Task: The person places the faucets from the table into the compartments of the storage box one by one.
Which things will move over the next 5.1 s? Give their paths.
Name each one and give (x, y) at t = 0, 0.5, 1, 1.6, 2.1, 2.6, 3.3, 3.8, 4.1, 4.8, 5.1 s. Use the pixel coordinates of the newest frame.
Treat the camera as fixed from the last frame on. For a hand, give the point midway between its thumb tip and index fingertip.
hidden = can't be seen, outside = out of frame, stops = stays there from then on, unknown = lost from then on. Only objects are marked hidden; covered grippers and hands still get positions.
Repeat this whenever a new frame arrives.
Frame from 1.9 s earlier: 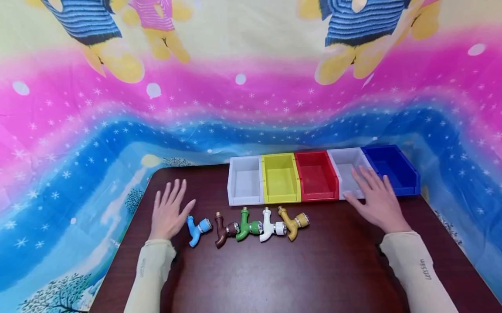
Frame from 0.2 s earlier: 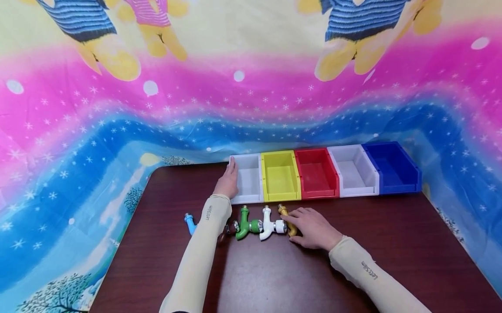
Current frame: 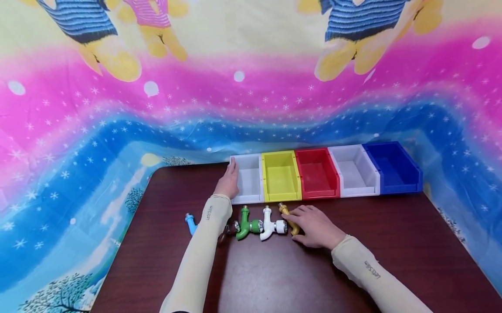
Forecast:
yellow faucet: (292, 222) (304, 201) (337, 172) (365, 160) (379, 153) (388, 147) (391, 151) (392, 150) (392, 149) (400, 148) (397, 150)
right hand: (290, 229) (302, 209) (335, 179) (362, 165) (376, 158) (381, 155) (391, 156) (395, 150) (398, 149) (407, 143) (410, 141)

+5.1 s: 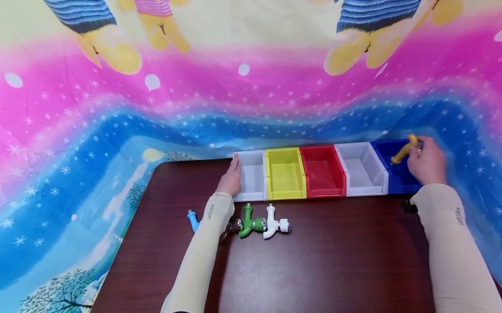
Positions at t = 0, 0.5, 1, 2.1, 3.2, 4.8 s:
yellow faucet: (407, 149) (402, 154) (397, 158) (395, 160) (394, 163) (389, 162)
right hand: (421, 140) (414, 143) (404, 150) (402, 154) (403, 163) (394, 160)

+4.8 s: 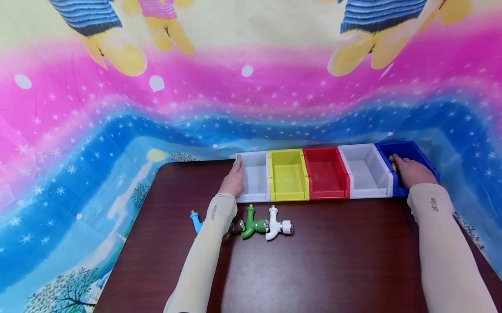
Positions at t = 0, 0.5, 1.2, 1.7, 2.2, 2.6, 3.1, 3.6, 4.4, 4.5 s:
right hand: (399, 161) (397, 163) (398, 166) (396, 167) (394, 167) (396, 163) (395, 166) (397, 166) (398, 150) (391, 141)

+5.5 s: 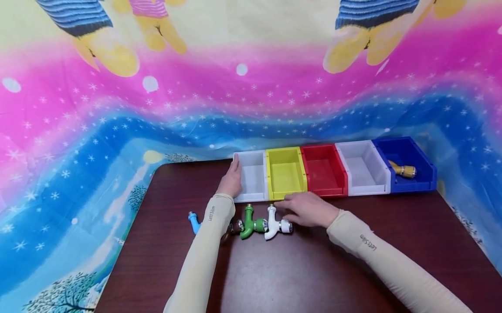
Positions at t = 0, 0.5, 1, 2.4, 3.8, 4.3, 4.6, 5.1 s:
white faucet: (275, 224) (273, 225) (273, 224) (286, 185) (363, 149) (358, 159) (353, 162) (352, 161)
right hand: (283, 215) (276, 229) (276, 227) (283, 189) (368, 136) (361, 146) (355, 152) (354, 156)

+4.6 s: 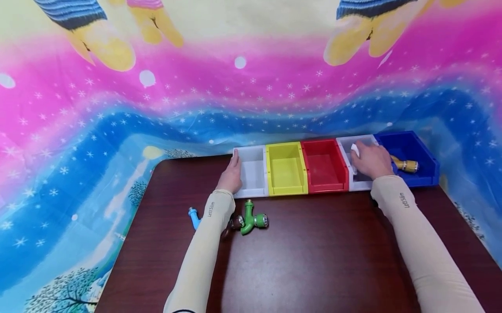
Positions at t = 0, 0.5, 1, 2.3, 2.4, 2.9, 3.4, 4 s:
white faucet: (355, 156) (353, 156) (351, 159) (350, 160) (350, 159) (350, 160) (351, 162) (359, 169)
right hand: (356, 147) (356, 151) (355, 157) (353, 158) (353, 158) (352, 159) (352, 158) (351, 137)

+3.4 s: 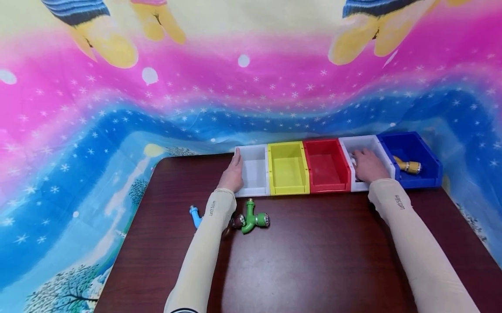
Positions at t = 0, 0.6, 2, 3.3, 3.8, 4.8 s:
white faucet: (354, 163) (363, 170) stops
green faucet: (253, 219) (253, 219) (252, 219) (257, 203) (267, 183) (312, 155)
right hand: (355, 158) (353, 137) (260, 225) (263, 208) (267, 188) (309, 151)

